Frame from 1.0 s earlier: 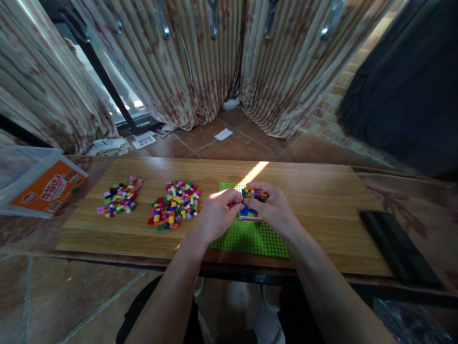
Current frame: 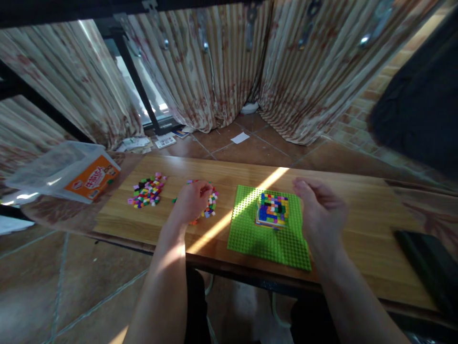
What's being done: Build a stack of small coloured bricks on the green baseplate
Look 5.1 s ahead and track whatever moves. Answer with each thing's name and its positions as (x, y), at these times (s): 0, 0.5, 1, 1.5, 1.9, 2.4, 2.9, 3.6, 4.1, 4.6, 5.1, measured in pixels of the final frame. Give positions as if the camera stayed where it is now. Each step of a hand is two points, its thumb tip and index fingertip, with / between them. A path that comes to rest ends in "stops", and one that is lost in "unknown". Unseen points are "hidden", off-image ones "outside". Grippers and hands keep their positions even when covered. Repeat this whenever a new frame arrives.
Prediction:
lime green brick: hidden hidden hidden (211, 204) (226, 200) (258, 203) (266, 209) (267, 207) (265, 209) stops
left hand: (211, 194)/(214, 195) (196, 189)/(202, 190) (189, 188)/(195, 188) (202, 192)/(203, 202) (226, 201)/(221, 213) (258, 211)/(253, 220) (260, 206)/(253, 218) (265, 208)/(256, 218) (265, 208)/(258, 217) (263, 208)/(259, 216) (244, 194)/(243, 200)
right hand: (300, 183)/(296, 182) (225, 226)/(219, 223) (217, 209)/(208, 205) (212, 207)/(206, 201) (228, 205)/(222, 195) (263, 211)/(256, 200) (271, 212)/(262, 202) (271, 207)/(267, 200) (269, 206)/(269, 197) (268, 207)/(268, 198) (289, 190)/(286, 189)

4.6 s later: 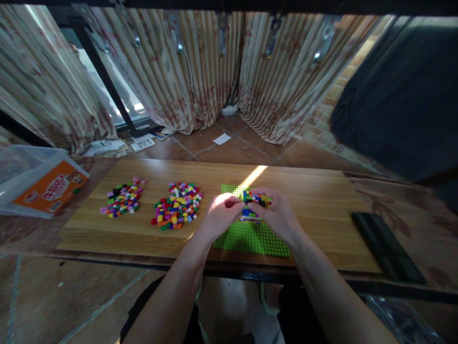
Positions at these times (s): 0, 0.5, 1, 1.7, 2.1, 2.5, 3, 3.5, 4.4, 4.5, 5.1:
light blue brick: hidden hidden hidden hidden (191, 216) (210, 208) (248, 206) stops
left hand: (245, 204)/(242, 212) (227, 193)/(227, 199) (192, 191)/(193, 195) (175, 188)/(179, 193) (171, 188)/(175, 194) (190, 189)/(192, 194) (229, 200)/(230, 207) (245, 210)/(240, 218) (246, 209)/(241, 216) (247, 208)/(242, 214) (247, 207)/(242, 210)
right hand: (250, 203)/(249, 194) (267, 185)/(265, 185) (257, 191)/(258, 188) (193, 224)/(188, 219) (190, 220)/(186, 219) (206, 211)/(200, 208) (250, 207)/(242, 198) (248, 210)/(243, 202) (250, 207)/(249, 202) (250, 207)/(249, 202) (250, 207)/(250, 209)

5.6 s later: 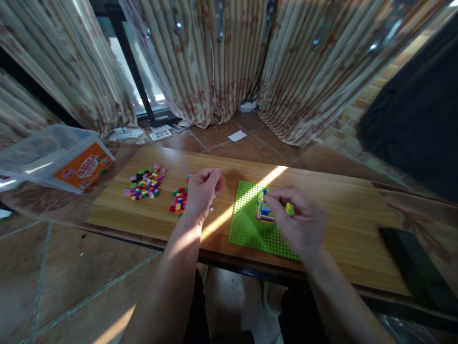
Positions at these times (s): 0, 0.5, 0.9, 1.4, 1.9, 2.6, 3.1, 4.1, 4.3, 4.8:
light purple brick: hidden hidden (202, 210) (196, 212) (270, 193) (266, 209) (267, 206) (268, 207) (265, 210) (265, 210)
left hand: (223, 168)/(222, 178) (169, 157)/(172, 165) (166, 160)/(170, 167) (172, 163)/(173, 169) (231, 184)/(232, 192) (265, 210)/(259, 216) (269, 213)/(263, 216) (268, 212)/(262, 211) (244, 188)/(241, 192) (172, 199)/(173, 198)
right hand: (269, 198)/(267, 202) (211, 227)/(205, 227) (203, 214)/(199, 212) (202, 213)/(197, 214) (271, 196)/(268, 196) (272, 213)/(268, 213) (274, 209)/(270, 211) (272, 206)/(273, 209) (277, 199)/(278, 203) (239, 213)/(238, 217)

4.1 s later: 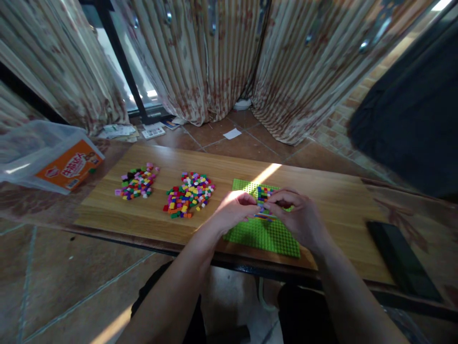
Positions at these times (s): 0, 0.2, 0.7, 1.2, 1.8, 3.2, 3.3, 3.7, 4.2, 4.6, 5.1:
dark green brick: hidden hidden hidden hidden hidden (196, 200) (208, 191) (238, 181) (286, 184) (289, 192) (270, 199)
orange brick: hidden hidden hidden hidden hidden hidden hidden (225, 192) (232, 203) (238, 204) (244, 194)
left hand: (261, 209)/(256, 208) (237, 186)/(235, 190) (165, 199)/(165, 197) (178, 208)/(180, 202) (183, 199)/(188, 197) (197, 176)/(202, 183) (205, 170)/(216, 182) (223, 176)/(233, 185) (247, 190)/(247, 194) (254, 190)/(251, 197) (265, 200)/(257, 196)
right hand: (265, 203)/(266, 206) (270, 196)/(271, 200) (233, 211)/(232, 215) (192, 220)/(191, 212) (204, 213)/(200, 211) (200, 203)/(197, 203) (212, 194)/(208, 192) (242, 185)/(239, 183) (283, 189)/(285, 182) (287, 196)/(285, 195) (274, 203)/(267, 203)

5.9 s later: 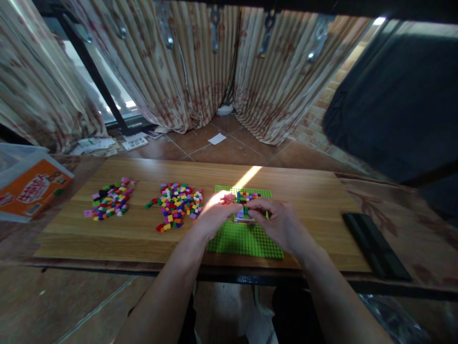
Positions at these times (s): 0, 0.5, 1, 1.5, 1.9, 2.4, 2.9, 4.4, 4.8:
orange brick: (225, 202) (227, 201) (229, 202) (219, 201) (235, 198) (236, 198) (246, 192) (250, 207) (250, 208)
left hand: (244, 207)/(238, 203) (243, 203)/(238, 202) (246, 208)/(237, 203) (222, 179)/(227, 187) (215, 176)/(241, 180) (226, 184)/(239, 180) (231, 187)/(238, 185) (237, 197)/(238, 198) (236, 197)/(237, 198)
right hand: (250, 211)/(244, 212) (252, 210)/(246, 211) (252, 210)/(246, 210) (259, 197)/(254, 199) (238, 202)/(233, 195) (242, 200)/(239, 200) (249, 198)/(247, 199) (251, 208)/(247, 206) (251, 208)/(247, 210)

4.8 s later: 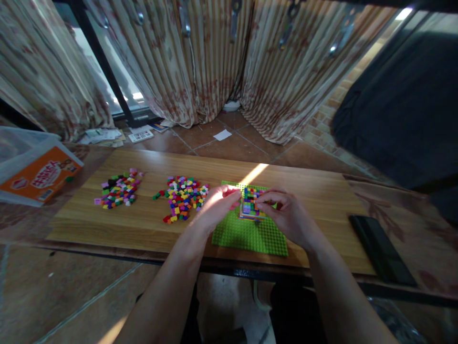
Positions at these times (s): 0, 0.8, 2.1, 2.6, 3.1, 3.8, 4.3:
pink brick: hidden hidden hidden hidden hidden (184, 209) (228, 179)
left hand: (244, 193)/(244, 193) (251, 200)/(247, 193) (211, 172)/(208, 172) (150, 166)/(149, 170) (137, 169)/(137, 170) (138, 169)/(139, 171) (188, 203)/(188, 203)
right hand: (258, 204)/(254, 206) (258, 202)/(257, 205) (250, 194)/(249, 198) (194, 226)/(191, 227) (167, 226)/(164, 216) (187, 207)/(183, 208) (229, 173)/(228, 173)

